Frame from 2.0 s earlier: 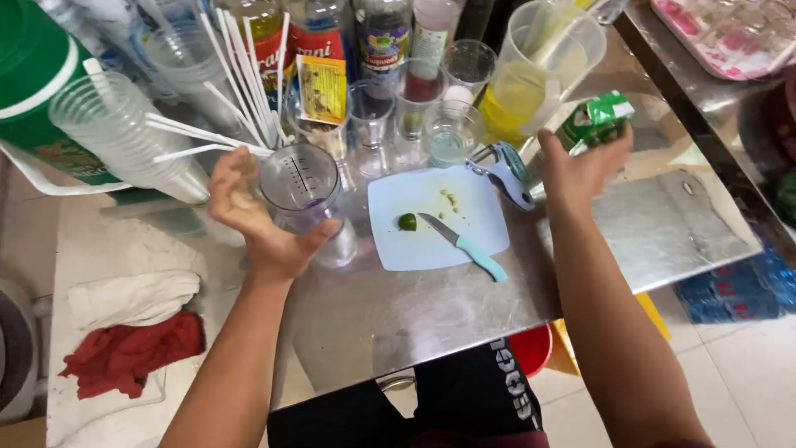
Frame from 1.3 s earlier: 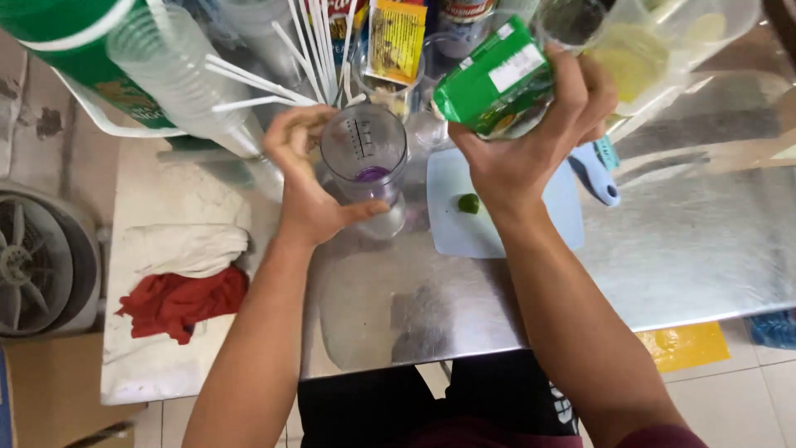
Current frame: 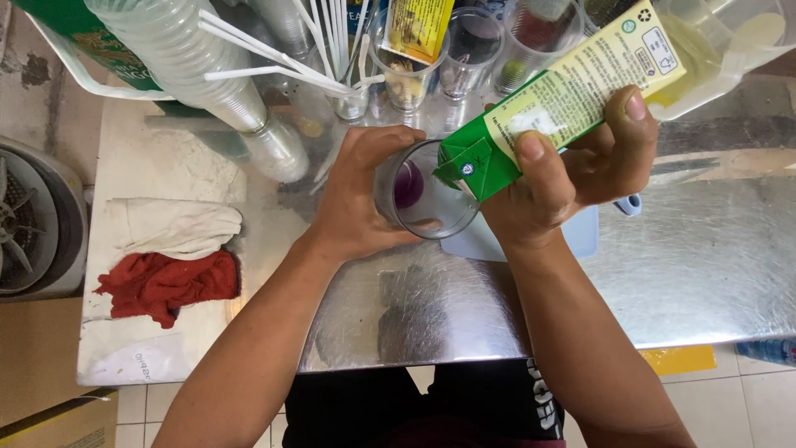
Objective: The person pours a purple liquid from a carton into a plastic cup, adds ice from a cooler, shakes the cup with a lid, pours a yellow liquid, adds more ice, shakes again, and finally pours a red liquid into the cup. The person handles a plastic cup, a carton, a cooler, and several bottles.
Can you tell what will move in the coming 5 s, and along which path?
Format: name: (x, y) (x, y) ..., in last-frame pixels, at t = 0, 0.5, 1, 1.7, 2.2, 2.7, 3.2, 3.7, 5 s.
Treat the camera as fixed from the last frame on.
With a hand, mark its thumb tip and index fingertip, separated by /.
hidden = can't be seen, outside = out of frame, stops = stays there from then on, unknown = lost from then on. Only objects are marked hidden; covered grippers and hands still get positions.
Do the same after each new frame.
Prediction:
clear plastic shaker cup: (423, 189) (425, 190) (427, 190) (398, 172) (378, 139) (399, 174) (397, 162) (393, 172) (396, 194)
green carton: (560, 102) (563, 110) (546, 116) (534, 126) (468, 132) (738, 105) outside outside outside
clear domed shaker lid: (567, 105) (567, 105) (567, 105) (567, 105) (567, 105) (567, 105) (567, 105) (567, 105) (742, 409)
left hand: (441, 230)/(414, 141) (441, 232)/(417, 140) (440, 230)/(413, 140) (440, 219)/(371, 127) (410, 179)/(339, 96) (428, 201)/(360, 135) (422, 208)/(358, 110) (416, 214)/(358, 116) (421, 216)/(373, 128)
right hand: (522, 127)/(520, 143) (521, 145)/(514, 154) (525, 119)/(544, 131) (531, 111)/(563, 136) (449, 124)/(503, 76) (656, 135)/outside (769, 142)/outside (526, 134)/(646, 69) (667, 410)/(795, 407)

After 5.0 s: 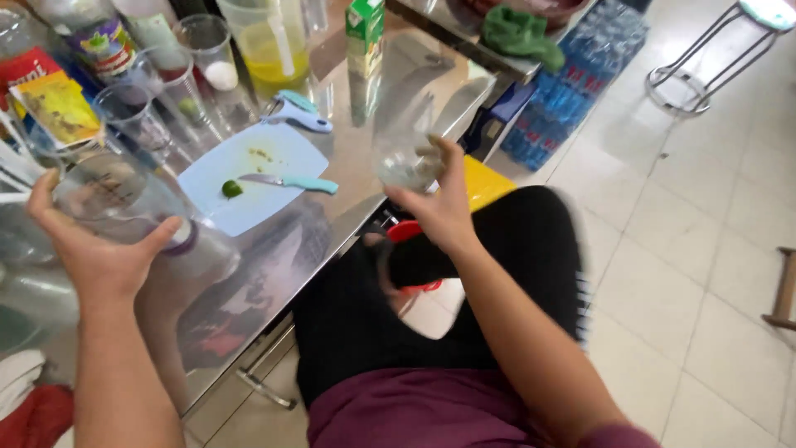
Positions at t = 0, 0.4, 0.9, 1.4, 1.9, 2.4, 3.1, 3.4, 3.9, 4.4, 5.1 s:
clear plastic shaker cup: (131, 209) (140, 202) (482, 205) (476, 184) (481, 171) (461, 187) (446, 210) (433, 209) (447, 220) (474, 213) (470, 218)
clear domed shaker lid: (408, 156) (370, 128) stops
yellow cooler lid: (485, 184) (485, 184) (485, 184) (485, 184) (479, 174) (659, 158) (492, 71) (452, 74) stops
left hand: (174, 214)/(55, 173) (204, 223)/(66, 165) (498, 234)/(475, 171) (482, 194)/(469, 165) (481, 180)/(476, 149) (469, 211)/(454, 169) (452, 238)/(435, 195) (443, 236)/(419, 198) (454, 235)/(433, 209) (490, 233)/(468, 195) (487, 238)/(461, 201)
right hand: (387, 188)/(429, 137) (392, 171)/(449, 112) (538, 261)/(546, 258) (485, 240)/(494, 251) (476, 220)/(482, 232) (628, 230)/(622, 236) (540, 128)/(542, 138) (533, 138)/(516, 138) (518, 227)/(518, 230) (459, 209)/(459, 216) (440, 224)/(437, 222)

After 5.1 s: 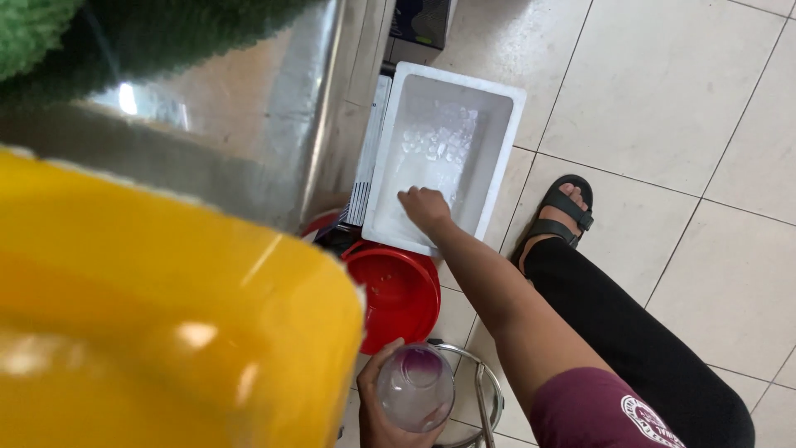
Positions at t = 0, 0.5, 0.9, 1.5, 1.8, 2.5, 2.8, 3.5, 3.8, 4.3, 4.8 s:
clear plastic shaker cup: (415, 386) (409, 381) (417, 401) outside outside outside outside (386, 445) outside outside outside
yellow cooler lid: (162, 324) (162, 324) (162, 324) (162, 324) (162, 324) (162, 324) (162, 324) (162, 324) outside outside (458, 216)
clear disposable plastic cup: (408, 180) (410, 208) (456, 320) outside outside outside outside hidden hidden hidden hidden
left hand: (457, 414)/(391, 348) (452, 410)/(384, 350) (455, 442)/(392, 374) outside outside outside outside outside/(359, 422) outside outside outside
right hand: (416, 208)/(412, 205) (426, 209)/(424, 212) (493, 347)/(499, 330) outside outside outside outside outside outside outside (498, 266)/(518, 257)

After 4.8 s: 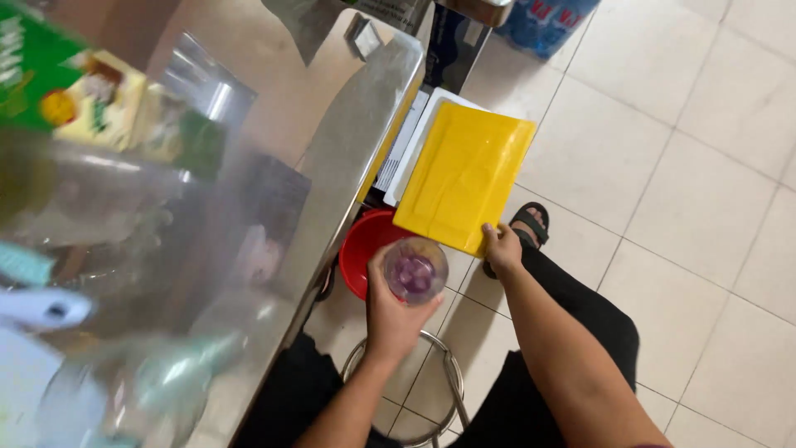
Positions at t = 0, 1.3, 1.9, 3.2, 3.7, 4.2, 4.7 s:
clear plastic shaker cup: (414, 270) (399, 352) outside outside outside outside outside
clear domed shaker lid: (118, 398) (118, 398) (118, 398) outside outside outside outside
yellow cooler lid: (465, 178) (314, 429) stops
left hand: (445, 302)/(395, 246) (413, 344)/(382, 339) outside outside outside outside outside
right hand: (487, 220)/(499, 224) (440, 304)/(452, 290) (230, 398)/(281, 312) outside outside outside outside

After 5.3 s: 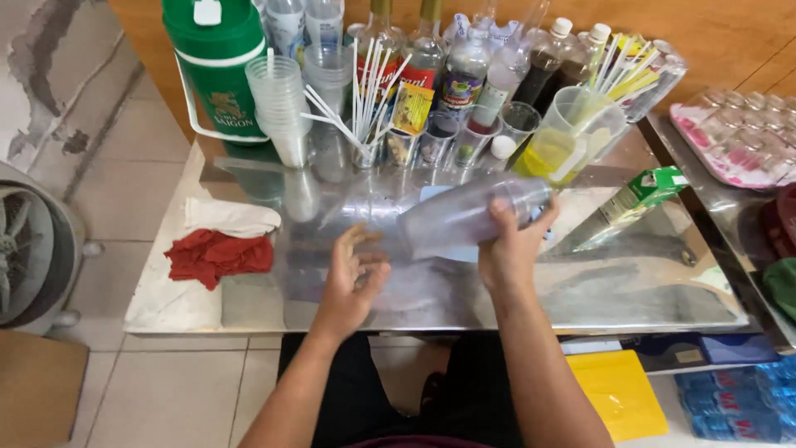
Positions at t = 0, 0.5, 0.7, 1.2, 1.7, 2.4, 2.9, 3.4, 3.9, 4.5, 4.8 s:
clear plastic shaker cup: (454, 221) (462, 219) (441, 228) (448, 225) (438, 224) (424, 234) (427, 236) (455, 210) (463, 207) (463, 199) (461, 199)
clear domed shaker lid: (525, 199) (529, 206) (509, 202) (514, 203) (508, 199) (489, 205) (494, 207) (529, 200) stops
left hand: (388, 266)/(362, 226) (361, 263)/(341, 238) (359, 263)/(341, 239) (361, 263)/(345, 241) (364, 261)/(347, 241) (364, 262)/(346, 242) (360, 263)/(345, 242) stops
right hand: (497, 195)/(553, 191) (521, 202)/(518, 200) (473, 208)/(524, 199) (481, 210)/(528, 205) (470, 208)/(518, 198) (454, 212)/(511, 196) (455, 232)/(511, 201) (491, 196)/(556, 194) (507, 196)/(553, 201) (509, 190)/(563, 198) (505, 190)/(557, 198)

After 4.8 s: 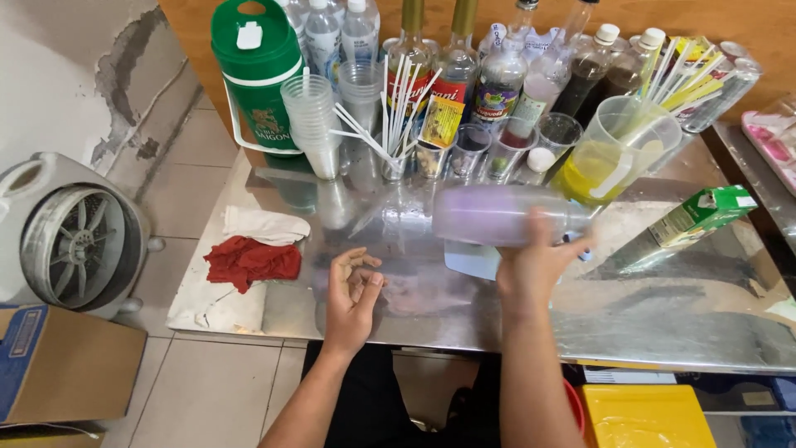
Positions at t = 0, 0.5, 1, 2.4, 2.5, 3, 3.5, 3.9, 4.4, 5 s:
clear plastic shaker cup: (488, 214) (477, 216) (477, 219) (493, 204) (486, 198) (463, 192) (464, 199) (477, 207) (487, 202) (493, 203)
clear domed shaker lid: (566, 219) (550, 212) (552, 212) (566, 196) (567, 185) (531, 170) (532, 178) (549, 190) (562, 186) (561, 194)
right hand: (534, 207)/(594, 217) (504, 204)/(587, 202) (508, 207)/(592, 203) (539, 189)/(584, 184) (519, 187)/(592, 168) (484, 180)/(552, 151) (494, 179)/(556, 166) (506, 190)/(578, 176) (520, 180)/(592, 172) (543, 183)/(589, 190)

